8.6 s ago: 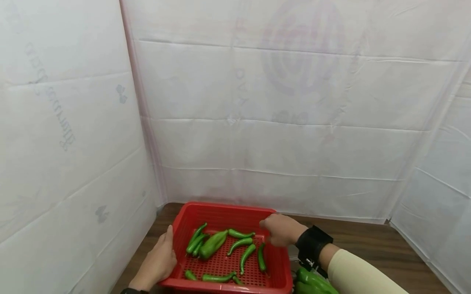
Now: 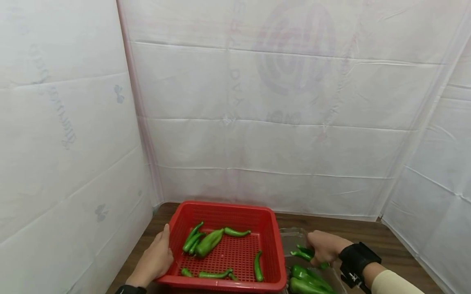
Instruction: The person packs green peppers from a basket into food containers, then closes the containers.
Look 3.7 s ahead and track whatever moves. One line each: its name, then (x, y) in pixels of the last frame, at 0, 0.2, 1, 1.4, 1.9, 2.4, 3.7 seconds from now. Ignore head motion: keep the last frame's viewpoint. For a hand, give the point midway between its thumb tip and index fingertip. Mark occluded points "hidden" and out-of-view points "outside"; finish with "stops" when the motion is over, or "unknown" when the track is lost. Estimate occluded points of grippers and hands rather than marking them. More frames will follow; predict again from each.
right hand: (308, 265) (308, 267) (307, 271) (309, 270) (312, 271) (310, 269) (205, 243)

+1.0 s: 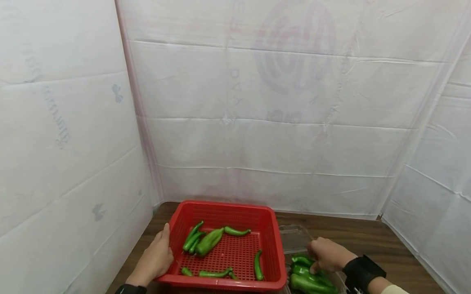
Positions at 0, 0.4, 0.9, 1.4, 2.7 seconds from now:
right hand: (307, 270) (309, 268) (312, 269) (310, 268) (205, 242)

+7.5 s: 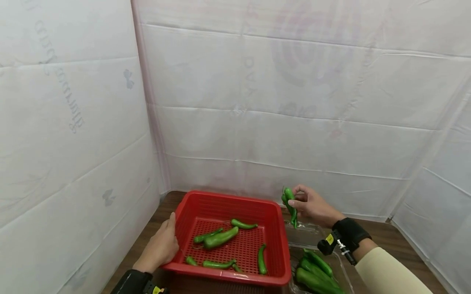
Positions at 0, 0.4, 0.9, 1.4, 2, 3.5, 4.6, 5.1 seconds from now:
bunch of slender green chili peppers: hidden (304, 211) (302, 240) (294, 256) (297, 269) stops

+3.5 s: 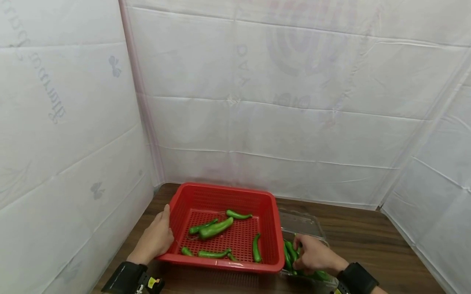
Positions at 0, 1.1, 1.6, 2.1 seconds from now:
right hand: (288, 261) (289, 255) (278, 230) (233, 218)

